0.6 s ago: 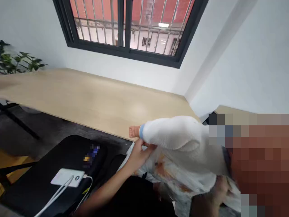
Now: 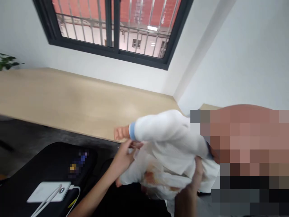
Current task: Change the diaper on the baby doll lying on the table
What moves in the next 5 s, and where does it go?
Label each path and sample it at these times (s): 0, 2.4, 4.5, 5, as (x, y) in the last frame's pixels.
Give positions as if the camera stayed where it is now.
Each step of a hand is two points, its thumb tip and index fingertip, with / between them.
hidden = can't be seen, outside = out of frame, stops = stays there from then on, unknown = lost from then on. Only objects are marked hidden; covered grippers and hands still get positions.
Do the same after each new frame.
baby doll in white outfit: (176, 158) (182, 145) (149, 114) (149, 114)
white printed diaper: (160, 180) (130, 168) (138, 178) (138, 178)
left hand: (137, 144)/(137, 144) (142, 153)/(143, 153) (146, 110)/(143, 107) (146, 111)/(143, 108)
right hand: (195, 153)/(193, 147) (209, 144)/(203, 138) unknown

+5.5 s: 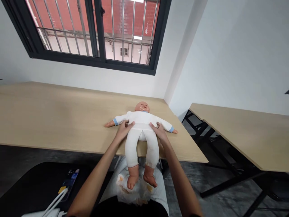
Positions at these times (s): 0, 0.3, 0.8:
left hand: (135, 123)/(132, 120) (137, 130)/(134, 124) (133, 164)/(130, 171)
right hand: (150, 123)/(154, 120) (148, 129)/(151, 125) (165, 144)/(167, 137)

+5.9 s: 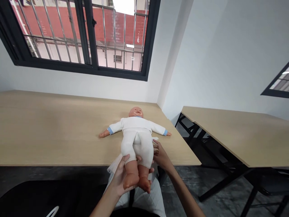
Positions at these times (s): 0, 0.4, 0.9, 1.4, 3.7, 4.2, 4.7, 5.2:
white printed diaper: (138, 154) (140, 156) (140, 153) (145, 152) (139, 136) (137, 136) (141, 138) (137, 133)
left hand: (131, 155)/(140, 161) (130, 160)/(144, 167) (120, 150)/(119, 149) (124, 136)/(128, 136) (133, 131)/(133, 135) (131, 129)/(131, 131) (139, 140)/(144, 136) (148, 153)/(154, 140)
right hand: (148, 154)/(152, 141) (155, 148)/(157, 139) (135, 169)/(137, 158) (144, 173)/(137, 156) (139, 123)/(142, 126) (136, 122)/(139, 125) (136, 126)/(145, 128) (146, 123)/(149, 125)

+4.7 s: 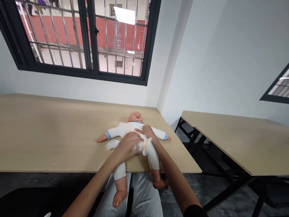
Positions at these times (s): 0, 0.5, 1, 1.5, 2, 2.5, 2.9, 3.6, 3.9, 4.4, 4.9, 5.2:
white printed diaper: (139, 143) (136, 138) (142, 145) (136, 138) (136, 140) (136, 139) (135, 139) (134, 139) (134, 139) (133, 142) stops
left hand: (138, 146)/(142, 141) (147, 159)/(153, 145) (140, 141)/(139, 137) unknown
right hand: (134, 130)/(144, 133) (145, 128)/(148, 130) (157, 153)/(159, 151) (158, 146)/(158, 151) (153, 139)/(153, 141) (155, 145)/(157, 139) (154, 141)/(155, 139) (141, 136)/(143, 133) (142, 135)/(144, 132) (143, 143)/(141, 137) (147, 146)/(141, 139) (147, 146)/(141, 139)

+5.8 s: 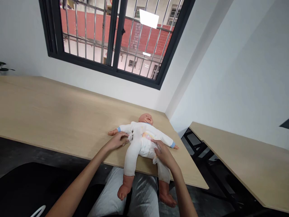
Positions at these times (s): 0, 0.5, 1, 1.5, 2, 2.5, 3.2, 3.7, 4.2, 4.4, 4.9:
baby doll in white outfit: (144, 133) (144, 133) (144, 133) (144, 133) (144, 133) (144, 133) (144, 133) (144, 133) (146, 130) (150, 132) (158, 135)
white printed diaper: (146, 145) (146, 145) (146, 145) (144, 146) (143, 146) (145, 146) (146, 146) (145, 145) (147, 145) (151, 148) (156, 154)
left hand: (129, 140)/(130, 139) (132, 135)/(129, 138) (133, 139)/(133, 141) (127, 142)/(126, 143) (124, 135)/(126, 137) (144, 136)/(144, 138) (147, 146)/(148, 141) (135, 129)/(134, 133) unknown
right hand: (156, 150)/(151, 142) (156, 149)/(151, 142) (156, 149)/(151, 142) (136, 141)/(134, 133) (130, 143)/(135, 127) (134, 145)/(144, 122) (149, 150)/(150, 139) (163, 137)/(156, 139) (158, 130)/(158, 129) (162, 132)/(167, 126) (173, 139)/(183, 128)

